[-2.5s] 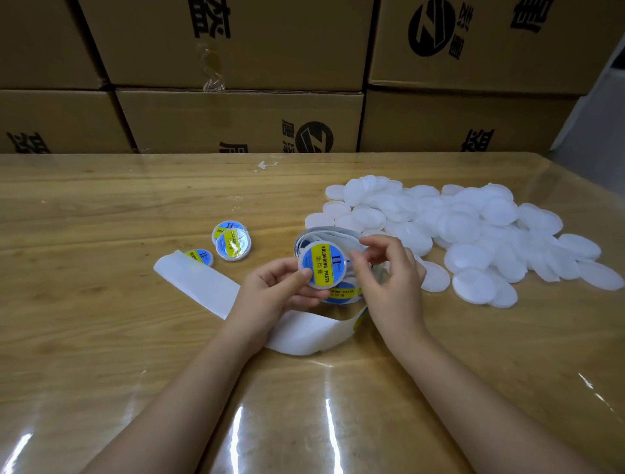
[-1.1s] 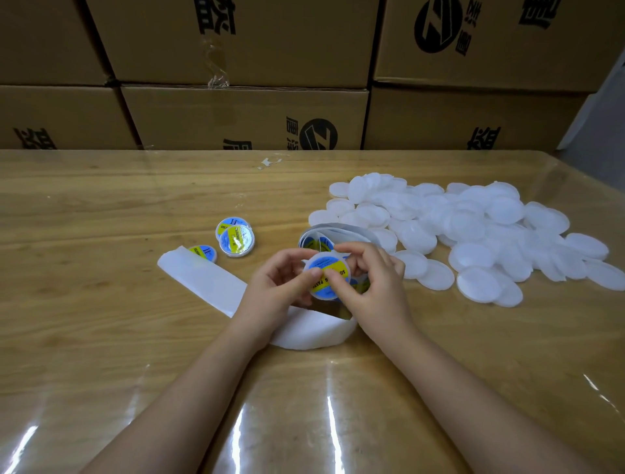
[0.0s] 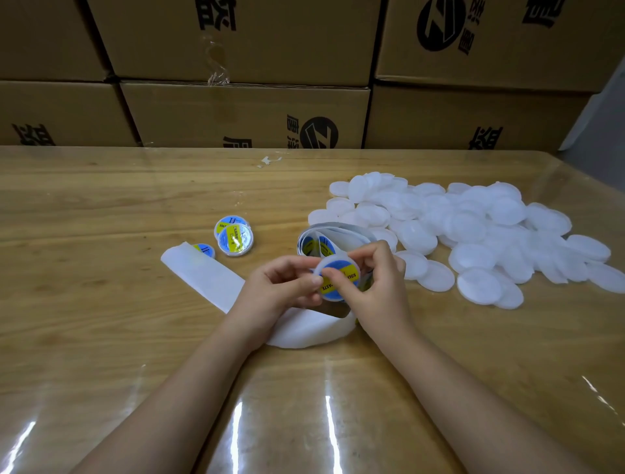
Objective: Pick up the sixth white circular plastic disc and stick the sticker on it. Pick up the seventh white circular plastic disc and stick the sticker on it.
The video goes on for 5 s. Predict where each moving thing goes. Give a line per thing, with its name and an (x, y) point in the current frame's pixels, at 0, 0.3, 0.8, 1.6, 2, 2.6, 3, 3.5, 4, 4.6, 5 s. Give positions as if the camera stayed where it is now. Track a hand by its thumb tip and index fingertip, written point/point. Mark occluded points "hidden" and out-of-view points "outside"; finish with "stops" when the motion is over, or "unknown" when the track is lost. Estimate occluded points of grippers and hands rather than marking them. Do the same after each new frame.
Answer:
white plastic disc with sticker: (337, 278) (334, 277) (327, 268) (327, 267) (326, 281) (324, 268) (320, 264) (256, 230) (246, 258) (254, 252) (254, 251)
left hand: (320, 283)/(327, 266) (323, 280)/(323, 266) (325, 277)/(320, 262) (321, 272)/(324, 272) (341, 291)/(337, 265) (313, 264)/(324, 258) (300, 263)/(310, 263) (249, 244)/(252, 259) (241, 260)/(232, 281) (263, 261)/(260, 264) (264, 244)/(277, 257)
right hand: (321, 268)/(351, 262) (348, 255)/(348, 263) (340, 258)/(338, 249) (343, 258)/(337, 246) (335, 261)/(342, 266) (334, 260)/(330, 242) (345, 255)/(333, 241) (383, 254)/(365, 245) (397, 247)/(381, 241) (408, 261)/(401, 238) (396, 266)/(390, 245)

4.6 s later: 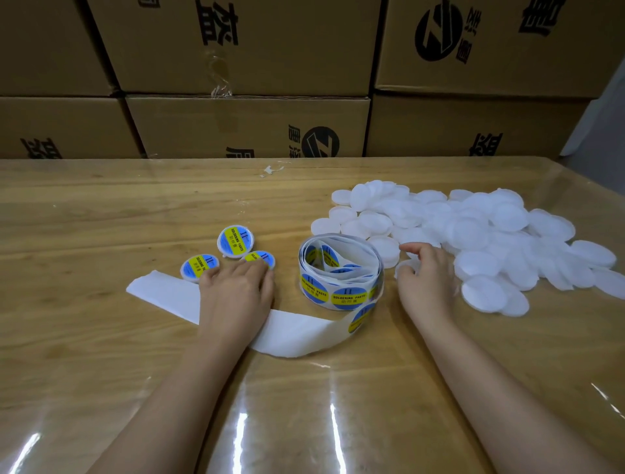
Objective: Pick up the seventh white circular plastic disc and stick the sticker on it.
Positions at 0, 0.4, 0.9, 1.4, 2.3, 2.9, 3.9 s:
white plastic disc: (408, 271) (403, 271) (397, 265) (394, 264) (347, 272) (303, 265) (299, 257)
round blue and yellow sticker: (361, 318) (361, 318) (364, 320) (355, 315) (338, 304) (334, 307) (307, 315)
left hand: (266, 271)/(264, 274) (268, 254)/(281, 267) (360, 335)/(346, 297) (307, 297)/(313, 289) (315, 288)/(328, 305) (293, 264)/(288, 288) (298, 256)/(295, 278)
right hand: (411, 269)/(404, 246) (399, 274)/(393, 253) (389, 271)/(369, 234) (395, 273)/(382, 250) (361, 271)/(351, 266) (353, 277)/(338, 257) (323, 296)/(320, 294)

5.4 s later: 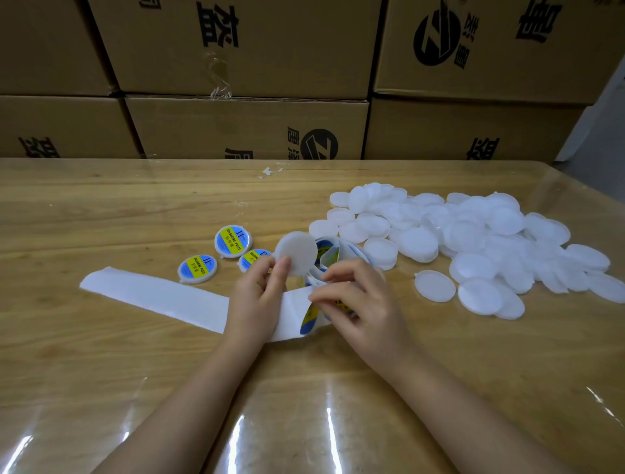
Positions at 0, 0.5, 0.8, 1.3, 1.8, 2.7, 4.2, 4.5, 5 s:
white plastic disc: (296, 253) (293, 256) (315, 262) (322, 267) (322, 268) (328, 271) (323, 274) (328, 284) (337, 284)
round blue and yellow sticker: (311, 316) (342, 256) (331, 264) (327, 269) (327, 270) (331, 271) (323, 274) (328, 284) (337, 284)
left hand: (283, 259)/(280, 286) (282, 259)/(293, 268) (307, 271)/(316, 275) (312, 275)/(323, 277) (314, 276)/(323, 281) (319, 280)/(325, 283) (315, 280)/(319, 286) (323, 282)/(325, 294) (314, 284)/(330, 291)
right hand: (318, 289)/(314, 292) (362, 258)/(361, 253) (350, 263)/(352, 257) (342, 267)/(343, 259) (342, 267)/(344, 262) (336, 270)/(348, 259) (325, 278)/(330, 254) (344, 265)/(334, 260) (340, 266)/(346, 269)

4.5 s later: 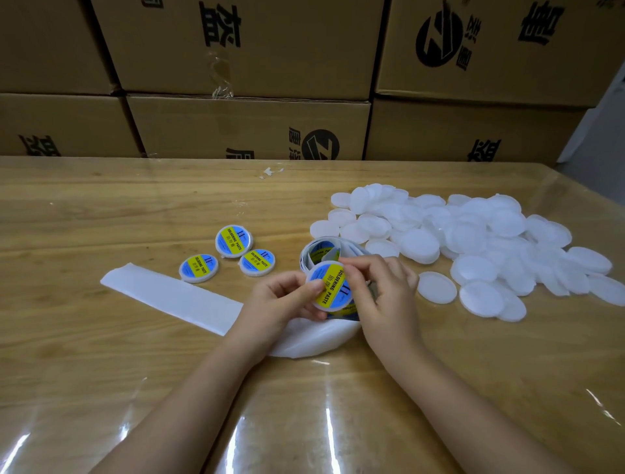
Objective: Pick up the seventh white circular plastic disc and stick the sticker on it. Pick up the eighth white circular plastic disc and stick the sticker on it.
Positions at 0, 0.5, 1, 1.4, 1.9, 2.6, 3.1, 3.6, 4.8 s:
white plastic disc: (330, 285) (338, 285) (339, 294) (340, 298) (327, 283) (320, 279) (329, 283) (321, 293) (253, 269)
round blue and yellow sticker: (330, 285) (338, 285) (339, 294) (340, 298) (327, 283) (320, 279) (329, 283) (321, 293) (253, 268)
left hand: (325, 283)/(327, 295) (315, 285)/(332, 292) (324, 290)/(331, 299) (328, 299)/(327, 302) (310, 275)/(317, 284) (308, 273)/(316, 279) (317, 281)/(328, 274) (310, 273)/(321, 283) (246, 275)/(242, 268)
right hand: (346, 266)/(336, 261) (342, 267)/(348, 271) (334, 271)/(346, 276) (323, 278)/(350, 284) (328, 279)/(331, 262) (322, 289)/(330, 269) (348, 265)/(342, 273) (327, 279)/(344, 285) (413, 283)/(403, 266)

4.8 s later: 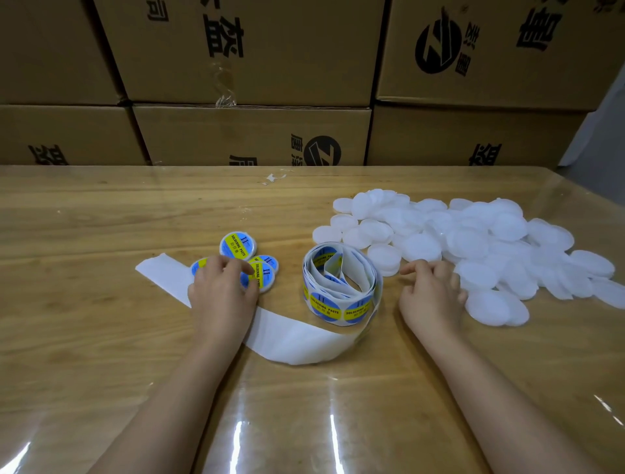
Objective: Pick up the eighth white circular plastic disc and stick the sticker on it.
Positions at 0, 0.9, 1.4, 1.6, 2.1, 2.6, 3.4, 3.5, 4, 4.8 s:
white plastic disc: (257, 275) (262, 263) stops
white plastic disc: hidden (413, 274) (349, 296) (343, 299) (323, 295) (292, 270) (302, 266) (313, 267) (315, 272) (321, 275)
sticker roll with trailing backing strip: (341, 283) (341, 283) (341, 283) (341, 283) (340, 283) (342, 279) (348, 280) (349, 280) (353, 280) (355, 279)
round blue and yellow sticker: (257, 274) (262, 262) stops
round blue and yellow sticker: hidden hidden hidden hidden hidden (333, 310) (320, 308) (318, 310) (319, 325) (298, 342)
left hand: (250, 280)/(246, 274) (256, 260)/(271, 267) (353, 314)/(349, 266) (338, 301)/(339, 292) (313, 285)/(317, 286) (293, 275)/(291, 273) (296, 270)/(279, 286) (303, 270)/(287, 286) (315, 279)/(301, 280) (314, 282)/(318, 291)
right hand: (416, 288)/(405, 270) (403, 266)/(404, 255) (342, 294)/(343, 282) (362, 278)/(348, 270) (378, 291)/(362, 293) (353, 281)/(350, 282) (344, 293)/(362, 297) (340, 295)/(359, 298) (327, 307)/(326, 292) (307, 314)/(306, 310)

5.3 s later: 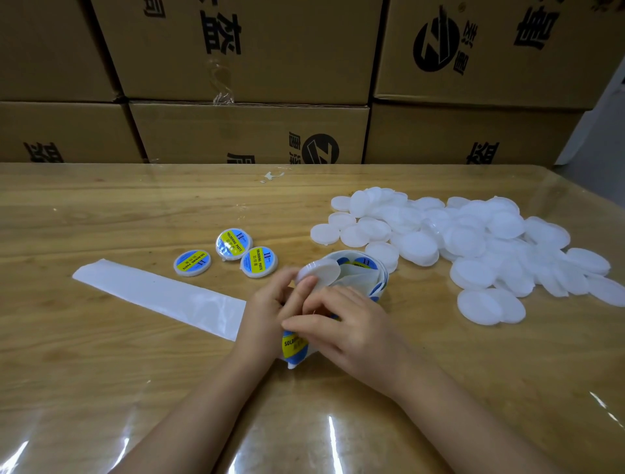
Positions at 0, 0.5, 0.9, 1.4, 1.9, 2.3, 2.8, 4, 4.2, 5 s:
white plastic disc: (318, 274) (296, 262) (285, 250) (317, 259) (327, 266) (328, 267) (331, 269) (331, 271) (338, 272) (338, 275)
sticker roll with trailing backing strip: (353, 278) (352, 281) (350, 287) stops
round blue and yellow sticker: (294, 346) (316, 325) (341, 256) (342, 259) (334, 270) (334, 272) (336, 273) (334, 272) (339, 272) (339, 275)
left hand: (313, 277)/(314, 284) (288, 262)/(292, 278) (274, 264)/(285, 272) (307, 267)/(321, 272) (315, 278)/(324, 275) (317, 279)/(325, 278) (321, 281)/(328, 280) stops
right hand: (304, 316)/(288, 313) (323, 294)/(318, 294) (364, 261)/(364, 258) (359, 262)/(360, 257) (349, 269)/(350, 264) (348, 268)/(348, 264) (349, 267)/(349, 266) (355, 263)/(366, 248) (325, 290)/(345, 245) (340, 274)/(344, 246)

